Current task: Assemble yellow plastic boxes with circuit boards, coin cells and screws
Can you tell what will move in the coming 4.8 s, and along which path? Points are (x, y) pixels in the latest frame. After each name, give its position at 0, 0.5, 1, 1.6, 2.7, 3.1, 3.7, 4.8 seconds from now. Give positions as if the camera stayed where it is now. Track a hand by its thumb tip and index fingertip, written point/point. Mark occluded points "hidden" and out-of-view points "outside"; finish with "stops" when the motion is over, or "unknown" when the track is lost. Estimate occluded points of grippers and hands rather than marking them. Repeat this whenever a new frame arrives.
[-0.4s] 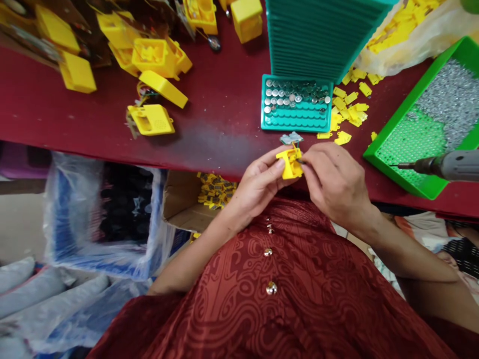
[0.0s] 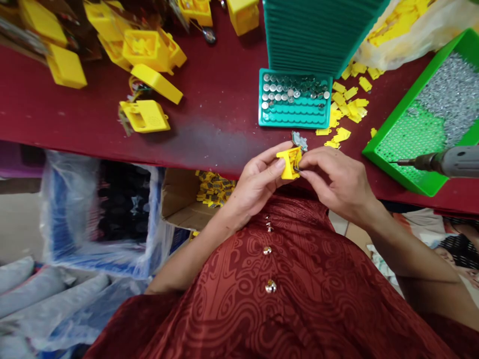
yellow plastic box: (290, 164) (293, 163) (295, 165) (293, 162) (287, 166) (282, 168) (279, 175) (280, 169)
small grey circuit board: (299, 141) (306, 146) (306, 141) (313, 145) (311, 149) (296, 132) (294, 141) (291, 167)
left hand: (291, 159)/(293, 145) (296, 159)/(301, 151) (301, 169)/(299, 146) (306, 169)/(303, 147) (309, 166)/(294, 154) (304, 165)/(290, 153) (306, 166)/(292, 168) (284, 179)/(291, 148)
right hand: (303, 171)/(295, 170) (303, 171)/(300, 170) (303, 168)/(298, 167) (302, 167)/(300, 171) (325, 136)/(313, 162) (300, 131)/(304, 134) (296, 137)/(291, 141) (299, 167)/(292, 173)

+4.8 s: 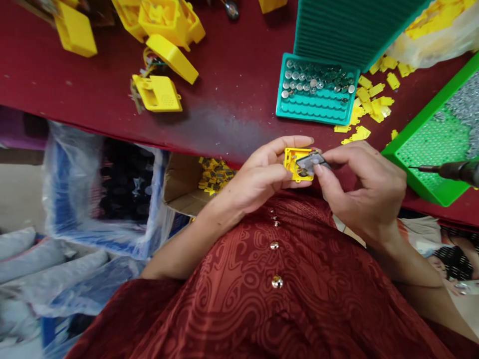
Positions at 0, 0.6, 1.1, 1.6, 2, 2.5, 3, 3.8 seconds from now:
yellow plastic box: (298, 164) (299, 163) (300, 162) (302, 164) (305, 163) (311, 154) (347, 164) (360, 162)
small grey circuit board: (310, 163) (306, 167) (302, 170) (304, 165) (306, 165) (311, 154) (347, 164) (360, 162)
grey electric screwdriver: (463, 172) (463, 172) (463, 172) (463, 172) (463, 172) (463, 172) outside outside
left hand: (302, 174)/(311, 143) (310, 179)/(311, 146) (310, 184)/(310, 145) (312, 174)/(311, 143) (314, 164)/(311, 144) (318, 152)/(319, 136) (354, 164)/(352, 146) (387, 162)/(361, 146)
right hand: (318, 164)/(310, 168) (315, 164)/(307, 170) (312, 168)/(301, 171) (319, 162)/(304, 162) (317, 157)/(310, 160) unknown

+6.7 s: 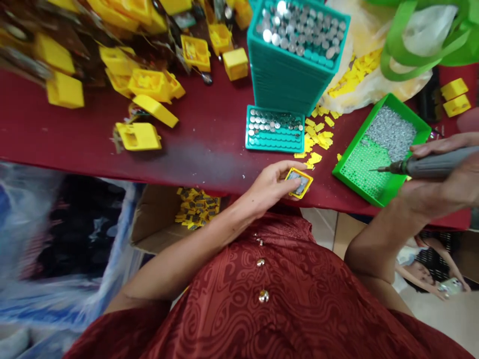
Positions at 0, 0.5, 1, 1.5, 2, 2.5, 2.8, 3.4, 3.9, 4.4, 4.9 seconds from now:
yellow plastic box: (299, 183) (268, 172) (255, 159) (246, 152) (249, 153) (255, 157) (256, 160) (257, 160) (257, 161) (237, 158) (246, 160)
small grey circuit board: (299, 183) (264, 168) hidden hidden hidden hidden hidden hidden hidden hidden hidden
silver coin cell: hidden hidden hidden hidden hidden (258, 156) (260, 159) (259, 158) (252, 156) (230, 153) (240, 156)
left hand: (308, 180)/(306, 168) (287, 174)/(278, 157) (259, 148)/(261, 145) (250, 147)/(253, 139) (259, 154)/(258, 142) (264, 161)/(263, 147) (266, 163)/(264, 150) (262, 161)/(260, 148) (257, 157)/(261, 148) (238, 151)/(238, 144) (247, 156)/(246, 145)

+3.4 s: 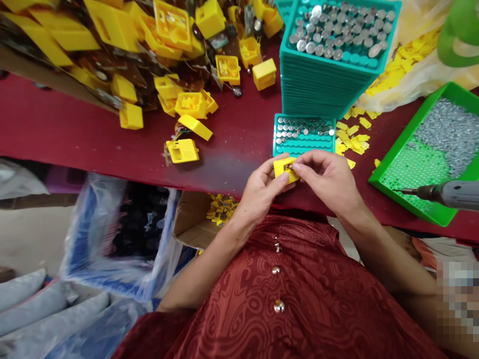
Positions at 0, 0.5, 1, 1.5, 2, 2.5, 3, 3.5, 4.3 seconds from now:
yellow plastic box: (286, 171) (286, 171) (266, 168) (275, 169) (284, 168) (289, 168) (298, 175) (299, 174) (287, 169)
silver coin cell: (288, 169) (280, 166) (260, 164) (268, 166) hidden hidden hidden (292, 169) (281, 165)
silver coin cell: hidden hidden hidden (288, 143) (286, 166) (291, 168) (294, 169) (298, 169) (286, 165)
left hand: (292, 173)/(287, 157) (287, 168)/(289, 157) (268, 163)/(267, 154) (276, 166)/(274, 154) (297, 173)/(286, 156) (298, 175)/(290, 156) (304, 182)/(299, 162) (308, 176)/(305, 162) (298, 169)/(291, 158)
right hand: (290, 165)/(289, 168) (311, 149)/(320, 156) (283, 137)/(276, 144) (288, 142)/(285, 149) (287, 166)/(287, 170) (292, 167)/(295, 171) (291, 176)/(311, 165) (312, 168)/(313, 171) (342, 171)/(336, 178)

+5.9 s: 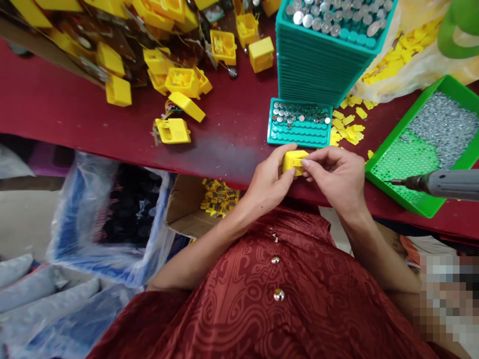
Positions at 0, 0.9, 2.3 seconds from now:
yellow plastic box: (295, 163) (295, 175) (323, 173)
grey electric screwdriver: (451, 183) (451, 183) outside
small yellow battery cover: (297, 162) (293, 174) (322, 169)
left hand: (301, 169)/(299, 148) (306, 185)/(299, 165) (335, 177)/(325, 160)
right hand: (300, 160)/(302, 162) (293, 171)/(299, 168) outside

